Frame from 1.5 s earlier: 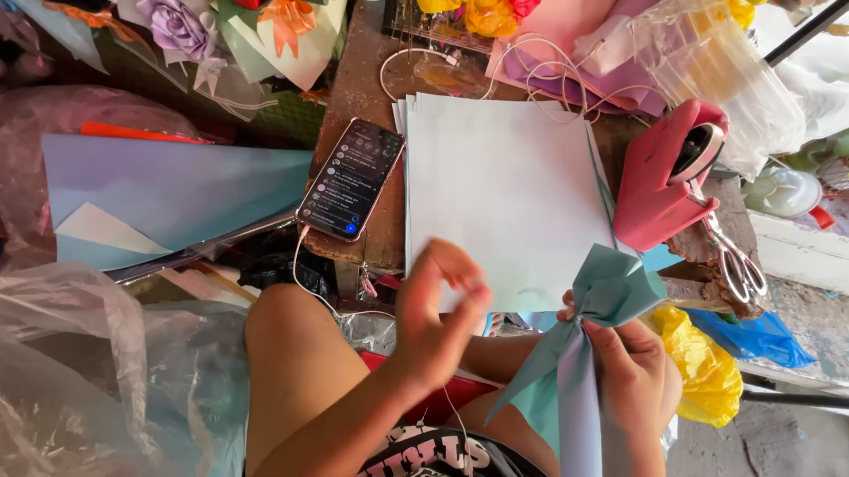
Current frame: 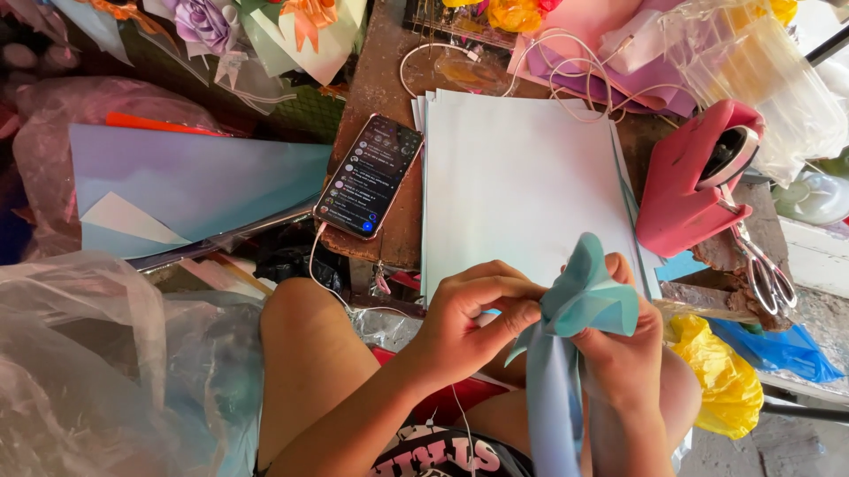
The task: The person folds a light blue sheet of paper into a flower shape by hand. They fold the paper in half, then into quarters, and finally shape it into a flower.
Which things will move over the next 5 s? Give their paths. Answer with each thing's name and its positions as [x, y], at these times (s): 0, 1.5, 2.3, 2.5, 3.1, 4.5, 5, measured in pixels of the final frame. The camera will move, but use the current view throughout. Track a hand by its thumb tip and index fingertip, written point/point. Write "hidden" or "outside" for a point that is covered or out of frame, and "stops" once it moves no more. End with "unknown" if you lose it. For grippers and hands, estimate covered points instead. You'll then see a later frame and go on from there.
gathered light blue paper flower: [562, 347] [537, 344] [518, 352] [525, 365] [532, 354] [540, 353] [534, 358]
left hand: [538, 310]/[553, 295] [522, 302]/[517, 308] [494, 283]/[498, 292] [500, 309]/[506, 302] [525, 304]/[525, 288] [527, 292]/[537, 290] [534, 327]/[546, 320]
right hand: [557, 317]/[568, 304] [555, 339]/[542, 317] [668, 469]/[613, 434] [573, 321]/[568, 316] [534, 308]/[534, 295] [555, 310]/[557, 295] [573, 362]/[583, 283]

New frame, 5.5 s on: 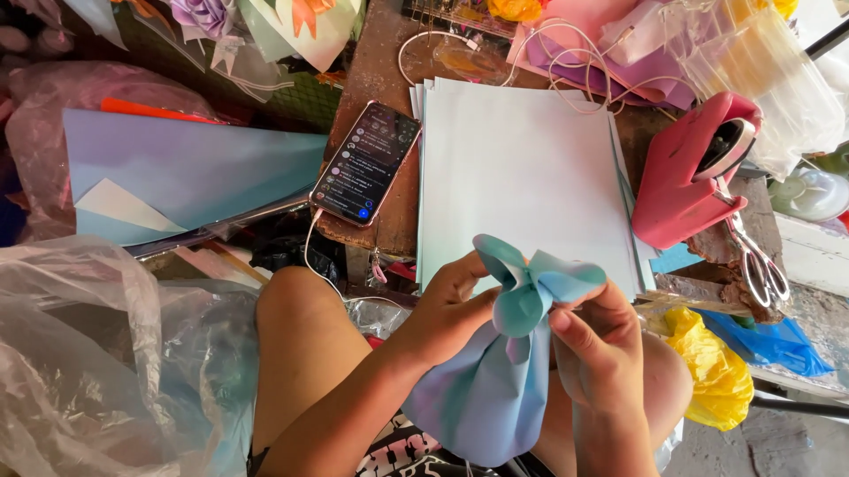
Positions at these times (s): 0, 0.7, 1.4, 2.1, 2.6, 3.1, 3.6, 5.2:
gathered light blue paper flower: [511, 347] [509, 327] [519, 339] [546, 335] [571, 324] [540, 351] [535, 360] [515, 335]
left hand: [513, 287]/[525, 287] [511, 277]/[492, 283] [528, 291]/[530, 277] [539, 304]/[531, 295] [544, 305]/[540, 303] [524, 290]/[526, 293] [521, 299]/[534, 306] [463, 255]/[474, 237]
right hand: [559, 318]/[564, 308] [574, 314]/[599, 306] [551, 304]/[541, 299] [547, 330]/[548, 300] [578, 310]/[562, 301] [567, 319]/[545, 305] [562, 312]/[579, 292] unknown

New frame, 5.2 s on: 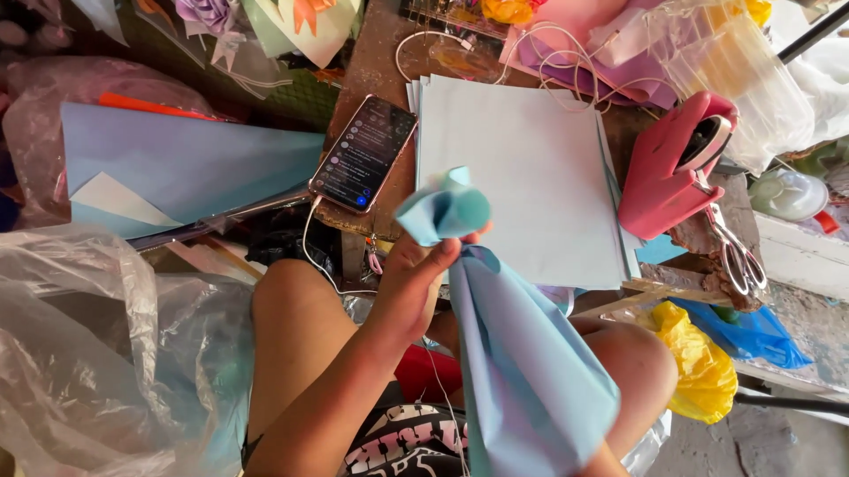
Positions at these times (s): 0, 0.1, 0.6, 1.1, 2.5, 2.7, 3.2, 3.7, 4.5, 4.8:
gathered light blue paper flower: [504, 318] [484, 308] [394, 257] [383, 266] outside [59, 341] [133, 385] [149, 408] hidden hidden
large clear plastic bag: [122, 355] [122, 355] [122, 355] [122, 355] [122, 355] [122, 355] [122, 355] [122, 355] [120, 379] [99, 341]
left hand: [455, 240]/[465, 225] [413, 231]/[428, 220] [282, 235]/[296, 225] [305, 227]/[328, 221] outside [22, 302]/[17, 304] [127, 339]/[75, 370] [141, 347]/[83, 355] [150, 299]/[55, 252] outside

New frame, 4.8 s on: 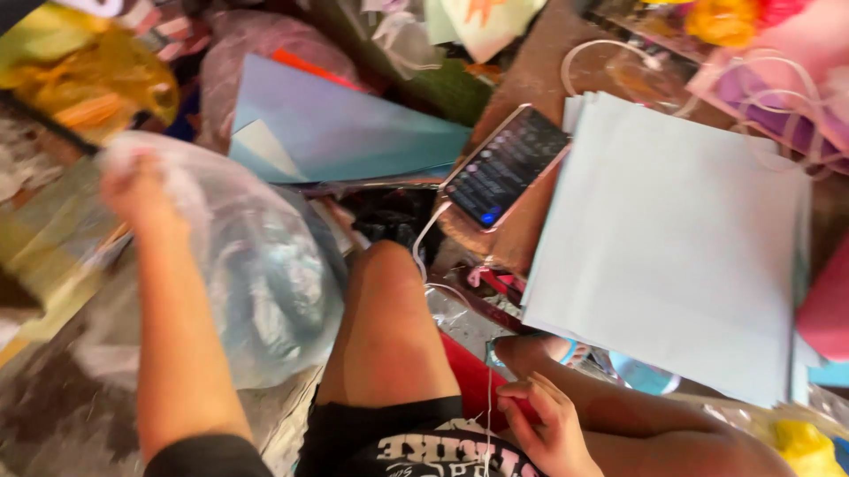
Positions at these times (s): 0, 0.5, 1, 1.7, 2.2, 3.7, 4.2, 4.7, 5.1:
light blue paper sheet: [670, 245] [664, 243] [671, 242] [632, 290] [667, 318] [611, 320] stops
large clear plastic bag: [225, 265] [280, 245] stops
left hand: [158, 152]/[137, 154] [308, 197]/[231, 171] [527, 286]/[529, 262] [616, 273]/[612, 238] [626, 314]/[648, 291] [630, 306]/[644, 251] [631, 279]/[649, 231] [626, 285]/[644, 229] [625, 286]/[647, 228]
right hand: [507, 398]/[504, 399] [579, 345]/[580, 276] [655, 333]/[646, 332] [712, 327]/[744, 312] [818, 372]/[817, 352] [663, 301]/[668, 267] [664, 299]/[665, 264] [653, 299]/[658, 264] [655, 304]/[659, 266]

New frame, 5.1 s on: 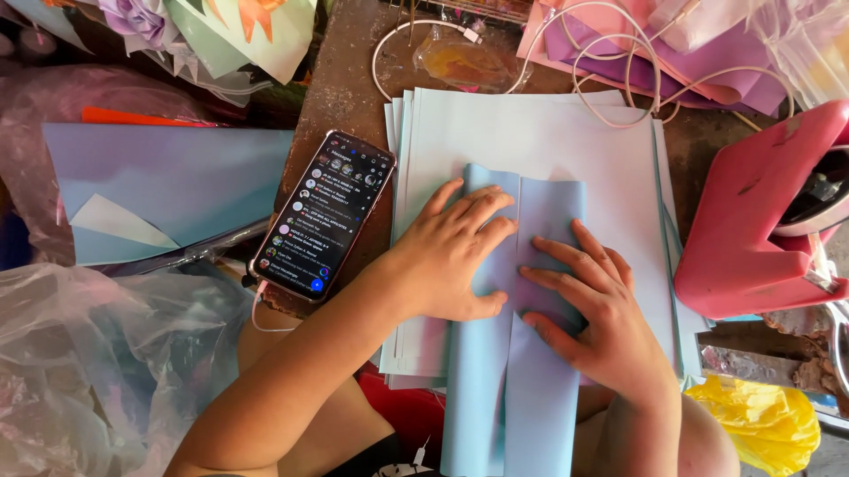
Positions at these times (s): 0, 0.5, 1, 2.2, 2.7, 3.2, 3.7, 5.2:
light blue paper sheet: [515, 321] [514, 323] [515, 325] [519, 322] [520, 325] [528, 325] [526, 328] [539, 323]
left hand: [503, 301]/[509, 229] [502, 301]/[510, 231] [502, 297]/[510, 229] [519, 261]/[528, 193] stops
right hand: [530, 318]/[523, 276] [528, 318]/[523, 275] [528, 316]/[523, 274] outside [800, 294]/[798, 296] [614, 283]/[642, 216] [545, 220]/[595, 154] [526, 208]/[559, 195]

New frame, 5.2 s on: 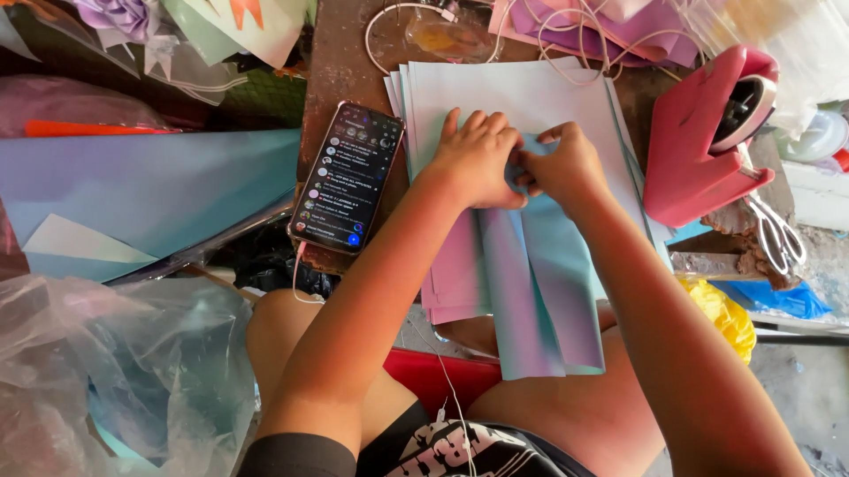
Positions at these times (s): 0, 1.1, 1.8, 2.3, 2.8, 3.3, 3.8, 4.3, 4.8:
left hand: [519, 201]/[515, 149] [525, 205]/[516, 143] [524, 204]/[517, 144] [525, 205]/[517, 144] [524, 205]/[516, 144] [521, 205]/[515, 143] [521, 204]/[516, 140] [521, 201]/[522, 124] [523, 201]/[518, 141]
right hand: [514, 159]/[539, 146] [528, 163]/[542, 147] [519, 158]/[540, 154] [517, 158]/[531, 165] [523, 151]/[534, 155] [519, 149]/[535, 149] [554, 127]/[569, 111] [561, 155]/[580, 124] [549, 155]/[558, 136]

